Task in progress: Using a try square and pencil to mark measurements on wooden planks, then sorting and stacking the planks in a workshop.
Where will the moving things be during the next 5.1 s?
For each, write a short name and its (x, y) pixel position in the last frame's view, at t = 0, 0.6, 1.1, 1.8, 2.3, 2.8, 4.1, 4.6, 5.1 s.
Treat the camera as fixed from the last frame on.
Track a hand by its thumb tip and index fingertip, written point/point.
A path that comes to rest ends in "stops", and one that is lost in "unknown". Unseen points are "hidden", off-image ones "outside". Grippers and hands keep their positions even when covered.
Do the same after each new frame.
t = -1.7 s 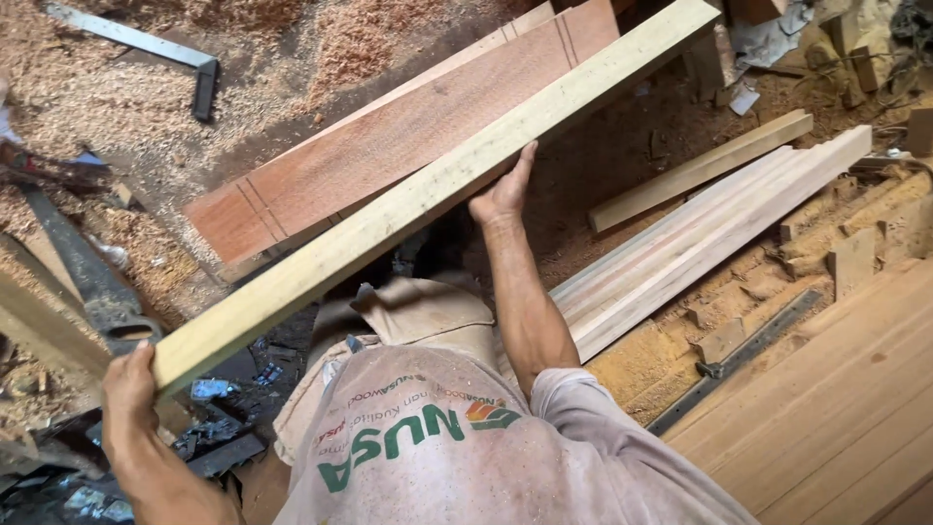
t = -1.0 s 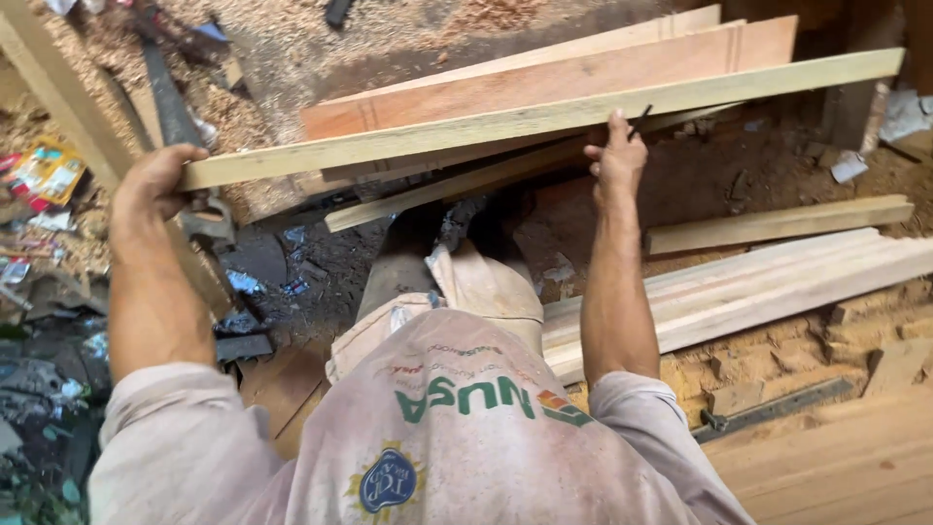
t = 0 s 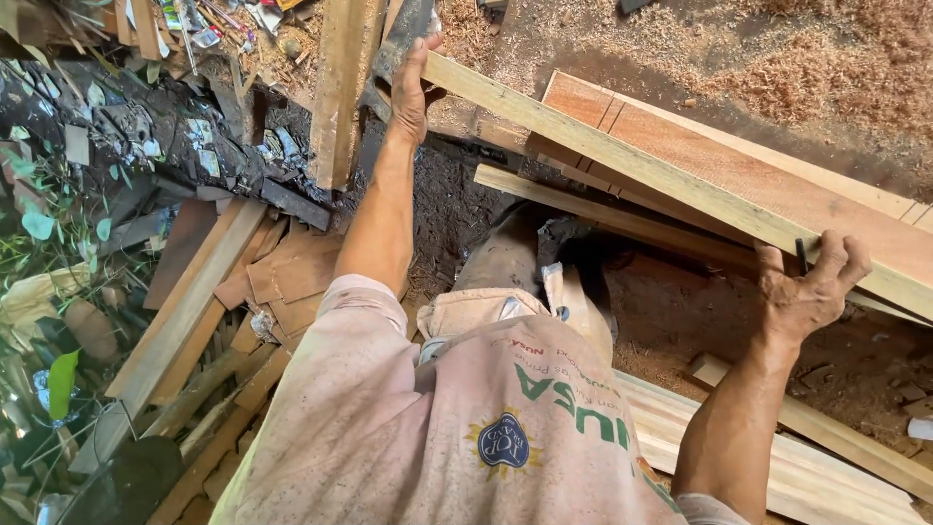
long pale yellow plank: (700, 197) (717, 186) (750, 208) (770, 427) stops
long pale yellow plank: (700, 245) (700, 245) (700, 245) (710, 255) (699, 337) (739, 444) (706, 468) (821, 500) (687, 458)
dark pencil: (800, 255) (823, 236) (827, 256) (637, 375) hidden hidden hidden hidden hidden
left hand: (414, 46)/(441, 36) (430, 20)/(439, 18) (433, 57)/(450, 61) (613, 242)/(634, 210) (600, 304)/(612, 293) (504, 366)/(529, 346) (507, 362)/(486, 330) (554, 366)/(550, 317) (683, 480)/(725, 523)
right hand: (769, 241)/(826, 230) (778, 223)/(838, 213) (791, 245)/(837, 241) (630, 368)/(620, 370) (719, 326)/(689, 307) (738, 394)/(739, 380) (825, 502)/(809, 467) outside (699, 418)/(677, 406)

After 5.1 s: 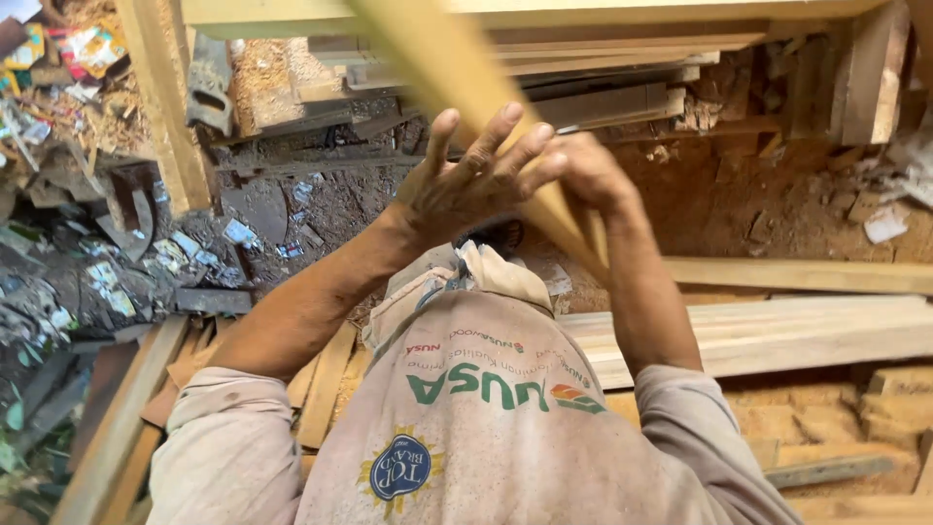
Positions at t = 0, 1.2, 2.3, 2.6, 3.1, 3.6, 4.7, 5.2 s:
long pale yellow plank: (474, 95) (646, 237) (537, 255) (521, 235) (480, 178) (523, 147) outside outside
dark pencil: hidden hidden hidden hidden hidden (595, 225) hidden (595, 56)
left hand: (519, 159)/(550, 142) (503, 244)/(486, 258) (272, 262)/(288, 258) (272, 231)/(275, 226) (256, 149)/(241, 141) (244, 106)/(221, 115) (438, 106)/(412, 91) outside
right hand: (550, 154)/(533, 163) (649, 217)/(634, 221) (684, 232)/(671, 252) (686, 234)/(662, 265) (684, 231)/(653, 254) (667, 203)/(635, 208) (685, 31)/(657, 31) (569, 38)/(561, 55)

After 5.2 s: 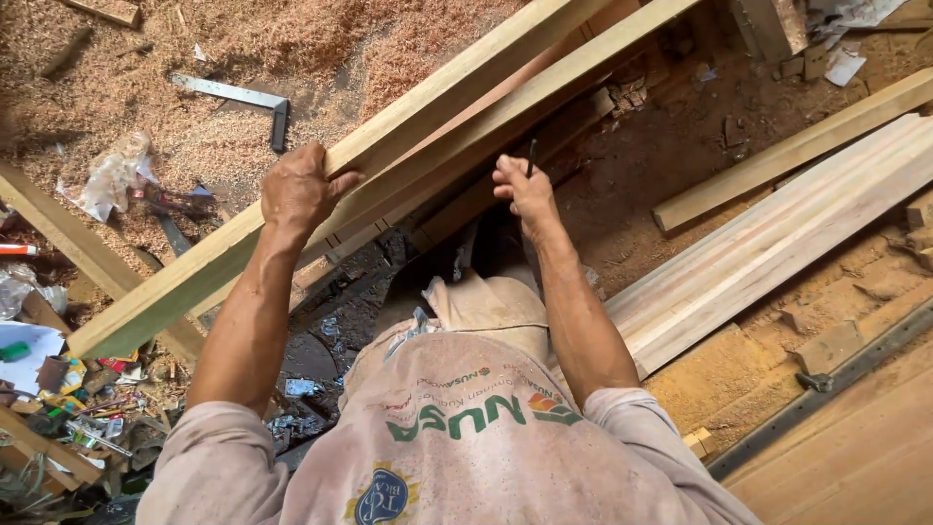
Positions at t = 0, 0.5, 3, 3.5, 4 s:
long pale yellow plank: (488, 134) (488, 134) (453, 121) (458, 133) (455, 120)
long pale yellow plank: (357, 157) (411, 134) (435, 107) (442, 117) (441, 102)
dark pencil: (531, 156) (570, 174) hidden hidden hidden
left hand: (364, 177)/(321, 174) (387, 174)/(351, 161) (194, 272)/(213, 281) (204, 270)/(213, 273) (262, 237)/(212, 248)
right hand: (502, 158)/(500, 164) (550, 170)/(547, 179) unknown

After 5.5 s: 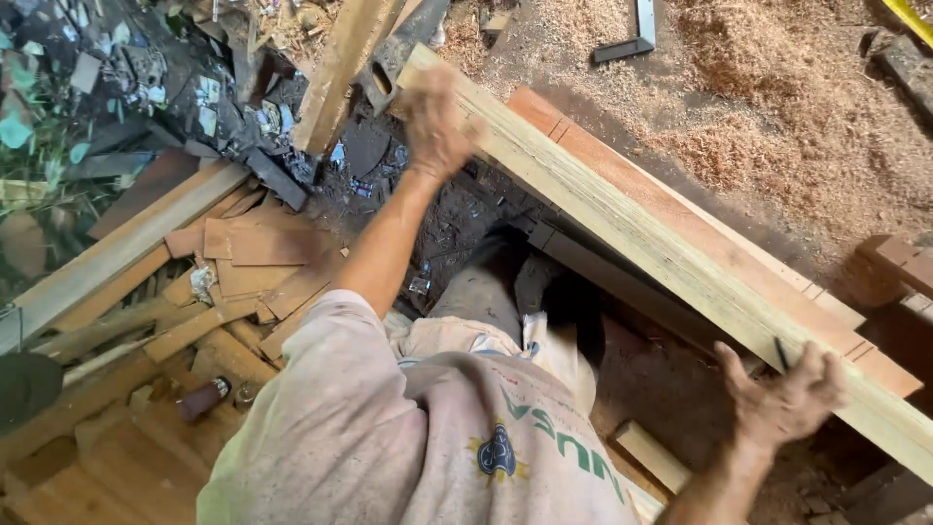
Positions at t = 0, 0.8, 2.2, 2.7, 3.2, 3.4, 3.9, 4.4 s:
long pale yellow plank: (671, 280) (654, 264) (572, 188) (570, 185) (572, 194) (564, 184) (562, 183) (572, 187)
long pale yellow plank: (685, 262) (668, 247) (589, 171) (588, 167) (589, 175) (575, 155) (567, 136) (574, 140)
metal try square with black handle: (643, 29) (643, 29) outside outside (421, 54) (409, 71) (415, 75) (400, 72)
dark pencil: (781, 354) (675, 276) hidden (650, 10) outside outside (445, 0) outside
left hand: (484, 124)/(454, 73) (418, 73)/(417, 69) (436, 52)/(437, 71) (425, 50)/(433, 67) (416, 43)/(429, 67) (399, 40)/(419, 66) (412, 45)/(430, 69) (441, 54)/(449, 76)
right hand: (723, 348)/(821, 357) (639, 279)/(699, 261) (646, 45)/(678, 53) outside/(638, 4) (448, 4)/outside (430, 13)/(431, 8) (440, 26)/(442, 20) (423, 25)/(426, 22)

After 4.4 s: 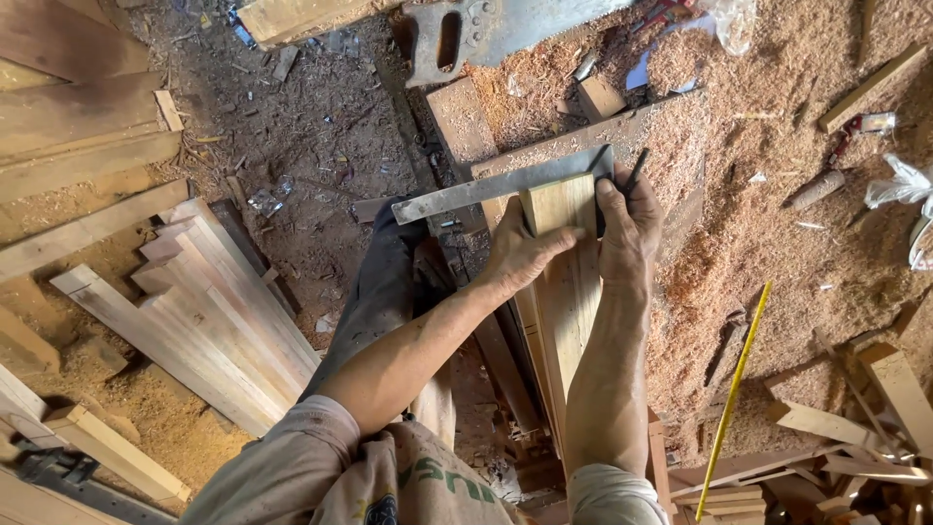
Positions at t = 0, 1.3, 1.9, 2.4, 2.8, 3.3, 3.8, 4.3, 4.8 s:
long pale yellow plank: (561, 357) (562, 354) (564, 355) (568, 372) (568, 372) (532, 364) (586, 417) stops
long pale yellow plank: (586, 314) (582, 344) (584, 345) (578, 351) (578, 351) (554, 360) (607, 429) stops
metal try square with black handle: (525, 179) (589, 159) (589, 160) (567, 151) (713, 353) (673, 318) stops
dark pencil: (637, 169) hidden hidden (636, 240) (640, 350) (525, 400) (457, 429) (274, 439) (311, 429)
left hand: (600, 245)/(561, 216) (523, 226)/(517, 233) (522, 224)/(519, 231) (526, 236)/(513, 245) (654, 373)/(636, 345) (498, 141)/(512, 134) (376, 207)/(368, 189) (390, 353)/(403, 334) (433, 397)/(445, 362)
right hand: (603, 183)/(605, 176) (563, 245)/(576, 201) (559, 239)/(577, 201) (576, 252)/(627, 215) (656, 341)/(651, 330) (669, 332)/(665, 331) (457, 430)/(459, 426) (286, 439)/(268, 425) (329, 428)/(320, 413)

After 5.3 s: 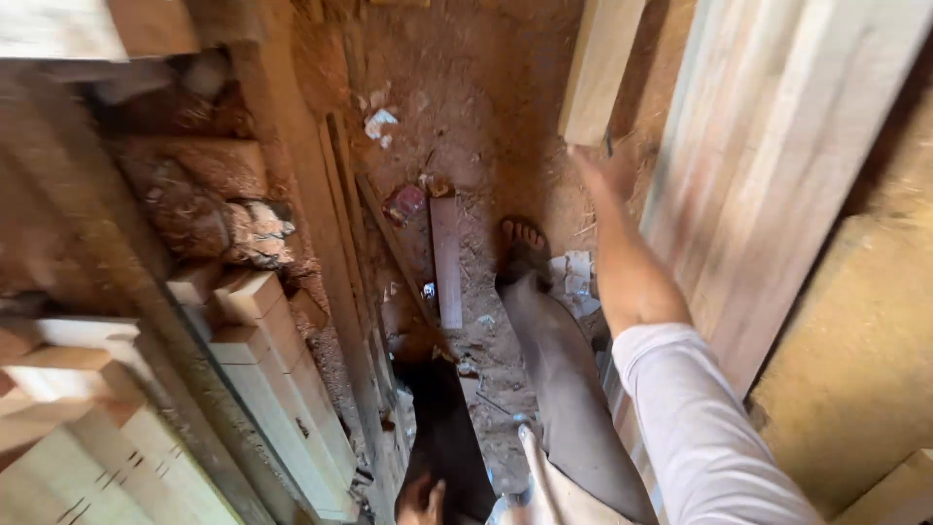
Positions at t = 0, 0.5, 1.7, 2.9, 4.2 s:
pale yellow wooden plank: (605, 61) (607, 71) (456, 402) outside outside
dark pencil: (608, 144) (588, 157) hidden hidden hidden
left hand: (445, 474)/(436, 467) (511, 288)/(496, 269) outside outside outside
right hand: (569, 148)/(620, 144) (550, 176)/(600, 162) (409, 490)/(406, 454) outside outside

